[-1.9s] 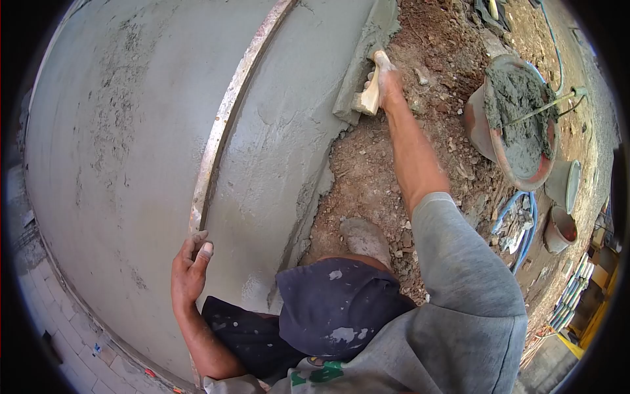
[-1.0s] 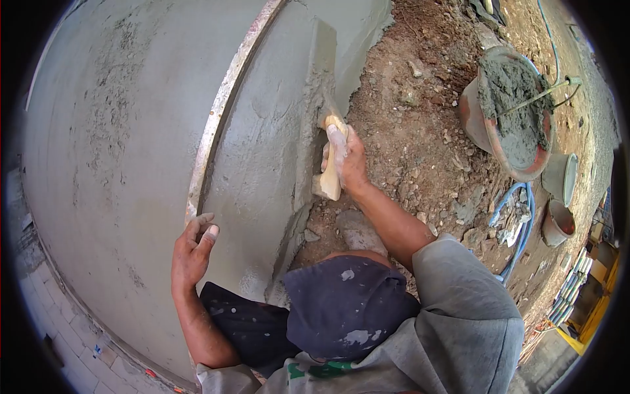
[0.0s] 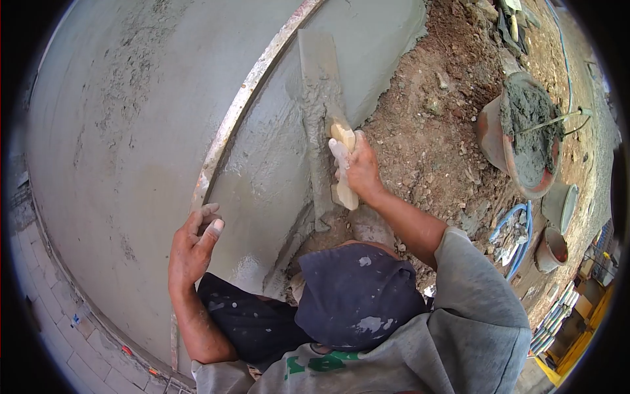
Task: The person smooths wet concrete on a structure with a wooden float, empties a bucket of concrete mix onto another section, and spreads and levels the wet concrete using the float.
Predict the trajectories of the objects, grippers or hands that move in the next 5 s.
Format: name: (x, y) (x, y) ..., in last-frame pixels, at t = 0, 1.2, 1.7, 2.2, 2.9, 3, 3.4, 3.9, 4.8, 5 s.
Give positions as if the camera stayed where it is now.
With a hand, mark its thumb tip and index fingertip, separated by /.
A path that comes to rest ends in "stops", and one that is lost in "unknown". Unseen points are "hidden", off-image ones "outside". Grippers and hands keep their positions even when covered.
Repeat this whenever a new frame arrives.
wooden hand float: (326, 123) (276, 193) (286, 167) (273, 215) (397, 42) (401, 40) (297, 226) (334, 207) (287, 291) (274, 314)
left hand: (219, 224)/(213, 210) (208, 238)/(203, 221) (163, 313)/(160, 279) (216, 336)/(187, 304) (211, 297)/(188, 274) (197, 313)/(174, 290) (174, 371)/(149, 341) outside/(175, 387) outside outside
right hand: (332, 145)/(344, 144) (285, 233)/(297, 218) (320, 198)/(333, 171) (289, 219)/(290, 202) (413, 53)/(417, 47) (418, 51)/(421, 49) (323, 227)/(317, 205) (358, 208)/(350, 193) (310, 291)/(299, 277) (290, 309)/(283, 301)

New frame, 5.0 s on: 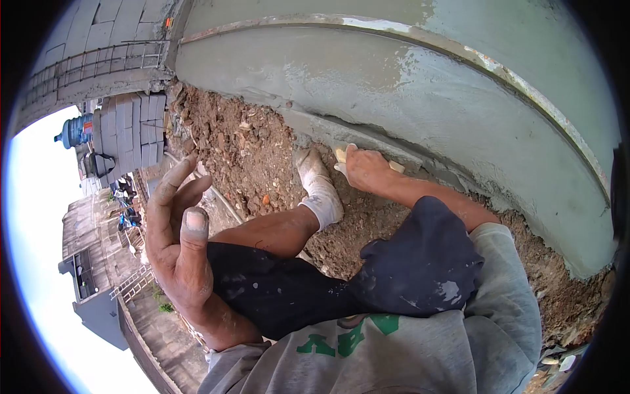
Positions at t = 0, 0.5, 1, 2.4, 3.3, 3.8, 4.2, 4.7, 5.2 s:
wooden hand float: (337, 145) (376, 152) (463, 186) (464, 189) (499, 205) (557, 246) (374, 161) (325, 123) (460, 179)
left hand: (191, 213)/(181, 165) (201, 211)/(181, 170) (221, 200)/(200, 156) (349, 215)/(315, 145) (439, 167)/(436, 132) (429, 162)/(431, 132) (265, 122)/(255, 96) (234, 184)/(228, 164) (216, 193)/(209, 164)
right hand: (350, 164)/(355, 153) (387, 172)/(392, 166) (470, 220)/(483, 209) (463, 215)/(475, 206) (496, 224)/(506, 217) (558, 271)/(571, 264) (389, 194)/(395, 179) (329, 144)/(333, 136) (484, 223)/(494, 209)

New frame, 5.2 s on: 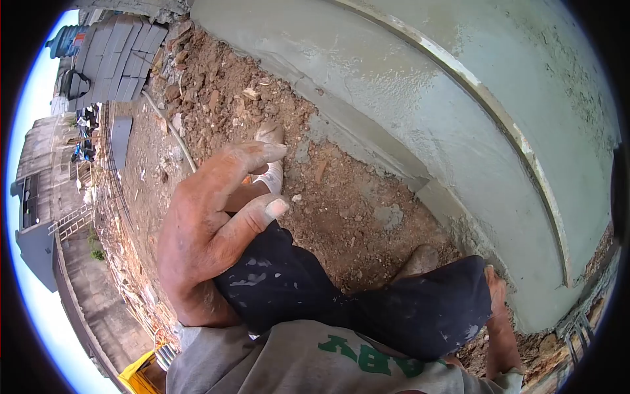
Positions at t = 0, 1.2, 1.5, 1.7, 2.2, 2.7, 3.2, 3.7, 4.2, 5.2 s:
wooden hand float: (465, 231) (355, 138) (406, 174) (364, 139) (388, 108) (495, 218) (526, 299) (529, 371) (508, 370) outside
left hand: (282, 206)/(275, 152) (293, 239)/(300, 146) (322, 254)/(330, 173) (326, 243)/(327, 172) (362, 222)/(359, 168) (464, 187)/(459, 157) (486, 184)/(478, 161) (473, 140)/(464, 123) (420, 73)/(399, 54) (48, 294)/(59, 244)
right hand: (475, 275)/(484, 265) (366, 165)/(372, 154) (411, 209)/(423, 199) (373, 171)/(385, 160) (386, 129)/(400, 130) (487, 242)/(491, 240) (519, 314)/(513, 311) (526, 366)/(524, 366) (520, 362)/(505, 367) outside

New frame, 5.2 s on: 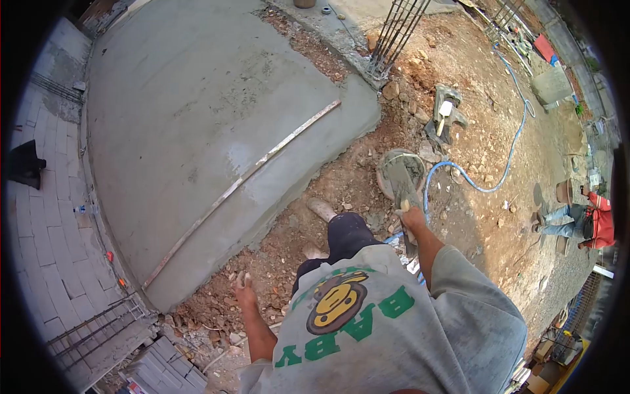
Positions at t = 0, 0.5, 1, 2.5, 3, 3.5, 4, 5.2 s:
wooden hand float: (403, 195) (418, 223) (419, 204) (443, 196) (457, 198) (455, 210) (460, 232) (459, 218)
left hand: (247, 276)/(242, 272) (250, 285)/(249, 280) (275, 313)/(280, 315) (314, 247)/(311, 247) (331, 233)/(327, 234) (354, 215)/(346, 215) (408, 167)/(397, 157) (408, 168)/(399, 165)
right hand: (397, 215)/(406, 215) (412, 238)/(420, 243) (417, 221)/(423, 221) (445, 209)/(452, 213) (454, 208)/(457, 214) (452, 217)/(455, 224) (457, 237)/(458, 247) (455, 223)/(461, 232)

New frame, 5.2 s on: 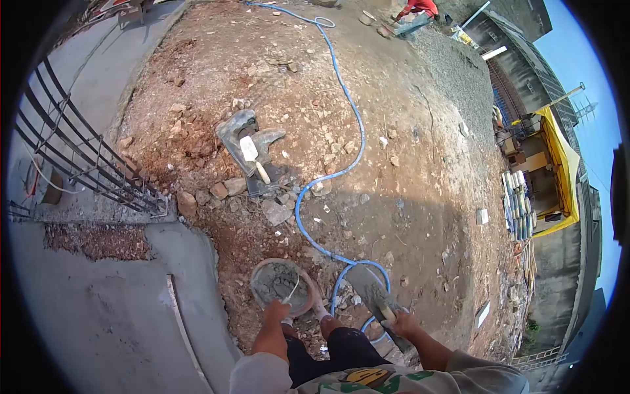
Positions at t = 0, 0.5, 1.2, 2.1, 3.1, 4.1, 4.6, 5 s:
wooden hand float: (380, 305) (402, 307) (396, 237) (381, 68) outside (156, 3) (95, 30) (58, 68)
pinkish bucket of concrete mix: (282, 287) (241, 303) (228, 321) (256, 145) (234, 55) (177, 62) (144, 78) (120, 107)
left hand: (288, 305)/(277, 303) (251, 321)/(241, 320) (207, 337)/(215, 332) (262, 150)/(251, 148) (245, 35)/(244, 41) (188, 30)/(192, 35) (136, 59)/(139, 58) (112, 89)/(115, 84)
right hand: (383, 323)/(393, 313) (402, 320)/(411, 318) (397, 243)/(403, 244) (383, 71)/(389, 74) outside outside/(164, 0) (97, 27)/(101, 26) (64, 59)/(64, 62)

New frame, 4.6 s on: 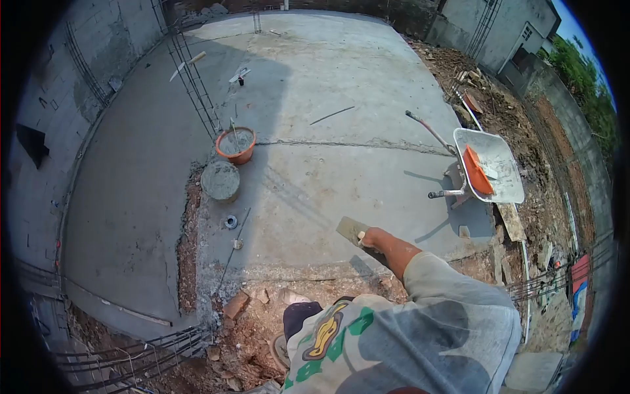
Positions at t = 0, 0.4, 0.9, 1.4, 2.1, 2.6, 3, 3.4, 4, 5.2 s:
wooden hand float: (359, 236) (281, 205) (345, 202) (261, 147) (271, 155) (258, 167) (272, 163) (275, 149) (226, 163) (172, 198)
pinkish bucket of concrete mix: (282, 351) (249, 325) (226, 274) (224, 235) (214, 244) (225, 256) (212, 230) (185, 207) (155, 236) (155, 214)
left hand: (283, 356)/(284, 359) (247, 335)/(253, 337) (224, 293)/(226, 291) (224, 249)/(231, 251) (217, 253)/(224, 252) (227, 271)/(232, 269) (208, 246)/(210, 245) (182, 222)/(185, 222) (157, 241)/(159, 239) (155, 222)/(155, 222)
right hand: (363, 242)/(369, 246) (291, 213)/(299, 204) (349, 206)/(354, 203) (264, 150)/(271, 148) (276, 149)/(278, 151) (260, 168)/(267, 165) (275, 162)/(279, 161) (281, 146)/(283, 146) (229, 162)/(234, 161) (175, 193)/(178, 191)

